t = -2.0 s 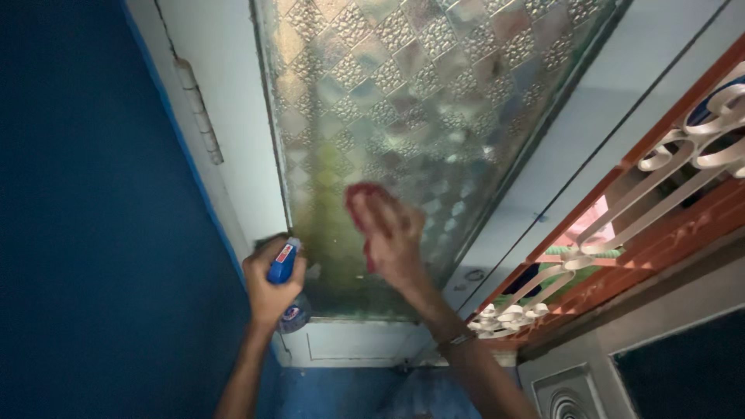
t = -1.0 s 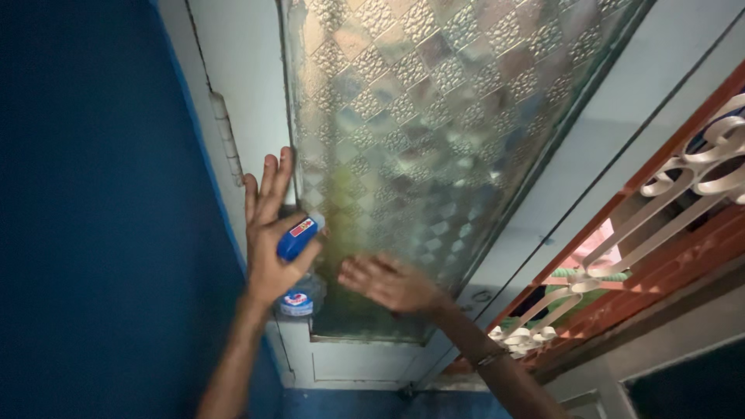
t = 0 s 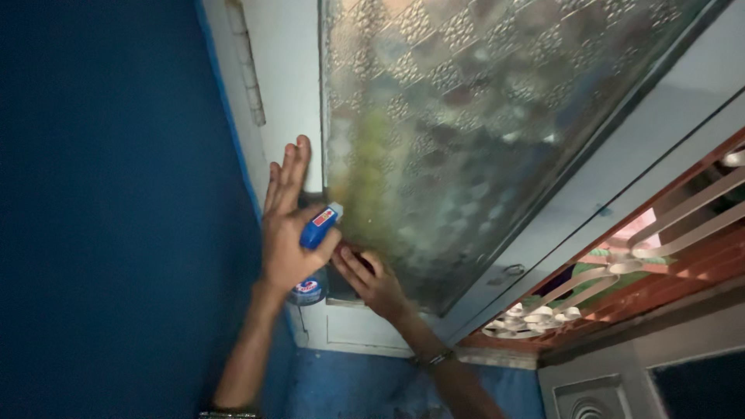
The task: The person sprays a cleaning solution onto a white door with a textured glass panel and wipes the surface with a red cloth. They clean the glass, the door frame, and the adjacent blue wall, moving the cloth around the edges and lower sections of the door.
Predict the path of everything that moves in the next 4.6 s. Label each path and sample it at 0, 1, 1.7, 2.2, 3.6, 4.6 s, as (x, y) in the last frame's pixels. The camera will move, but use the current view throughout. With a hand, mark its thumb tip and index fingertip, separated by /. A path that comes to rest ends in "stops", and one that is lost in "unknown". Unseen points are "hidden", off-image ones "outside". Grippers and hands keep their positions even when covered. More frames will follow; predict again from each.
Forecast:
spray bottle with blue nozzle: (312, 261) (329, 296) (309, 371) (311, 369) (362, 366) (363, 356)
red cloth: (353, 258) (352, 331) (369, 327) (330, 319) (382, 317) (389, 312)
left hand: (331, 231)/(334, 212) (344, 285)/(339, 273) (323, 328)/(316, 326) (324, 327)/(312, 323) (380, 337)/(369, 326) (377, 320)/(369, 315)
right hand: (354, 275)/(336, 255) (351, 344)/(342, 323) (373, 334)/(370, 304) (324, 341)/(324, 315) (384, 331)/(387, 302) (390, 306)/(415, 301)

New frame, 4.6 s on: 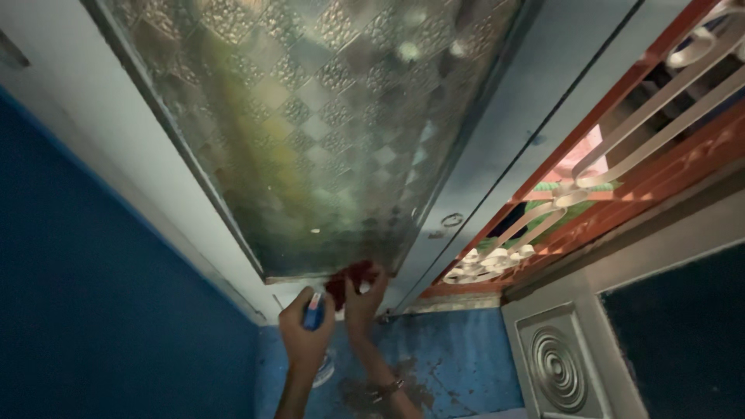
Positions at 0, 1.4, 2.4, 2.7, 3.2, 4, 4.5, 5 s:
spray bottle with blue nozzle: (318, 338) (293, 327) (281, 306) (282, 302) (262, 315) (265, 307) (283, 303) (309, 292)
red cloth: (349, 283) (343, 265) (336, 176) (302, 177) (269, 124) (260, 86) (397, 192) outside
left hand: (327, 297)/(318, 293) (307, 291)/(301, 294) (289, 265)/(288, 259) (286, 267)/(285, 259) (263, 279)/(265, 272) (268, 270)/(267, 266) (289, 264)/(283, 255) (319, 250)/(299, 234)
right hand: (350, 277)/(375, 266) (354, 281)/(324, 274) (345, 207)/(315, 187) (328, 206)/(303, 183) (294, 148)/(252, 114) (310, 69)/(267, 47) (397, 207)/(400, 180) (477, 6)/outside

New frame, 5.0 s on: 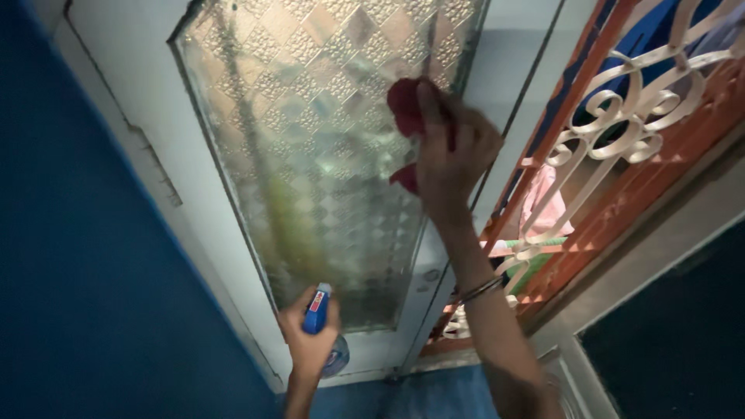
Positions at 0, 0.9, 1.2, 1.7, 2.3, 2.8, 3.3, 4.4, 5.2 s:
spray bottle with blue nozzle: (325, 333) (349, 327) (358, 320) (387, 311) (436, 257) (443, 227) (420, 225) (387, 187) (390, 190)
red cloth: (411, 122) (447, 158) (462, 220) (483, 174) (481, 194) (473, 219) (488, 118) (464, 184) (478, 149)
left hand: (332, 299)/(317, 287) (360, 299)/(347, 286) (370, 291)/(362, 282) (401, 278)/(393, 262) (466, 211)/(446, 196) (484, 175)/(462, 167) (458, 150)/(437, 136) (415, 113)/(408, 116) (417, 118)/(410, 121)
right hand: (422, 133)/(429, 96) (455, 170)/(460, 138) (472, 233)/(469, 204) (495, 179)/(504, 141) (477, 202)/(477, 176) (480, 217)/(469, 195) (485, 125)/(505, 78) (446, 193)/(443, 180) (461, 164)/(460, 145)

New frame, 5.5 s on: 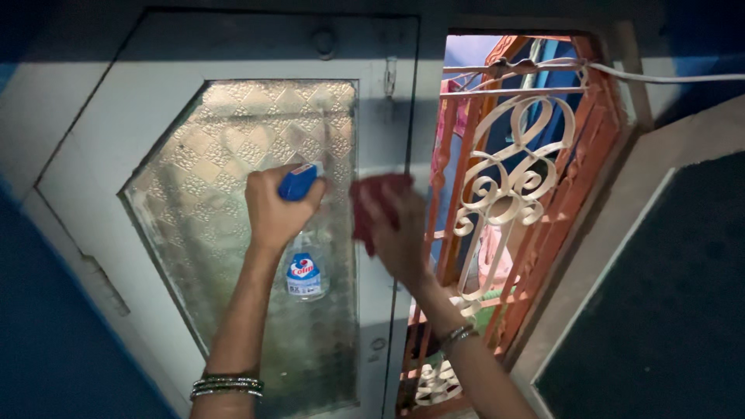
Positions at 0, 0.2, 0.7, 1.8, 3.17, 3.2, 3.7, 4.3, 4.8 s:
spray bottle with blue nozzle: (303, 241) (299, 240) (297, 237) (296, 234) (253, 190) stops
red cloth: (375, 207) (371, 241) (369, 216) (369, 263) (343, 45) (342, 58) (340, 31) (346, 97) (348, 49)
left hand: (321, 177)/(310, 178) (316, 176)/(310, 174) (315, 175)/(305, 169) (315, 167)/(304, 167) (266, 111)/(265, 119) stops
right hand: (369, 213)/(367, 195) (366, 261)/(353, 246) (363, 227)/(358, 211) (369, 279)/(355, 264) (357, 69)/(356, 39) (356, 77)/(354, 46) (362, 1)/outside (361, 84)/(379, 28) (361, 32)/(365, 10)

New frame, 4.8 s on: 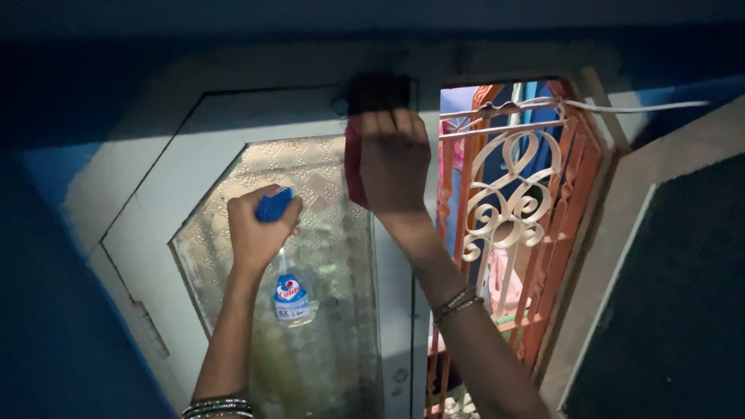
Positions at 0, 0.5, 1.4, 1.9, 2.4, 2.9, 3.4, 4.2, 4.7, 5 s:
spray bottle with blue nozzle: (287, 263) (283, 265) (281, 268) (274, 265) (272, 267) (276, 273) (270, 279) (270, 278) (270, 281) (255, 281)
red cloth: (359, 145) (344, 156) (351, 119) (345, 110) (321, 102) (220, 137) (251, 149) (308, 129) (304, 143) (297, 159)
left hand: (297, 198)/(295, 206) (294, 198)/(293, 203) (294, 199)/(292, 205) (288, 196)/(285, 202) (287, 196)/(285, 202) (294, 205)/(287, 203) (286, 214)/(277, 214) (292, 212)/(287, 211) (288, 214)/(286, 218) (258, 218)/(252, 222)
right hand: (368, 132)/(370, 117) (359, 125)/(362, 119) (311, 129)/(309, 127) (312, 124)/(313, 124) (296, 142)/(282, 114) (233, 173)/(152, 141) (239, 182)/(191, 145) (307, 144)/(301, 125) (288, 138)/(287, 131) (277, 161)/(286, 144)

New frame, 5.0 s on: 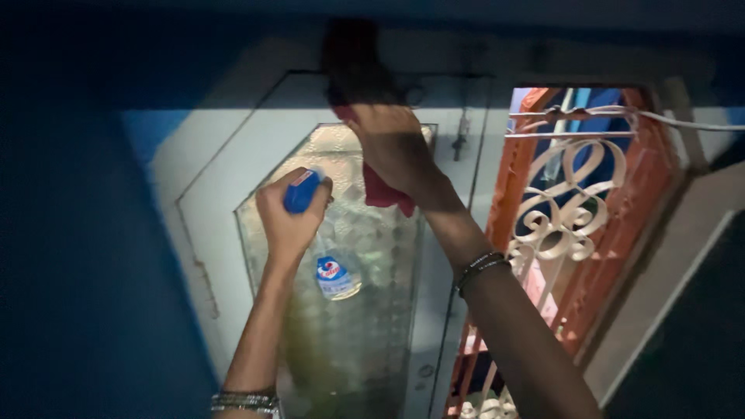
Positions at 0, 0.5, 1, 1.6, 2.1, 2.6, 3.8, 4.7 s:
spray bottle with blue nozzle: (322, 242) (263, 289) (248, 300) (245, 308) (243, 313) (244, 316) outside outside
red cloth: (367, 128) (286, 149) (323, 129) (346, 132) (291, 167) (229, 201) (232, 260) (241, 296)
left hand: (328, 183)/(321, 187) (270, 234)/(263, 223) (255, 244)/(253, 232) (252, 251)/(253, 239) (247, 256)/(250, 246) (249, 260)/(246, 242) (247, 358)/(244, 349) (242, 362)/(239, 353)
right hand: (348, 128)/(357, 112) (307, 154)/(253, 123) (341, 154)/(314, 108) (344, 116)/(338, 113) (289, 144)/(278, 138) (251, 212)/(204, 189) (233, 267)/(209, 240) (253, 302)/(225, 273)

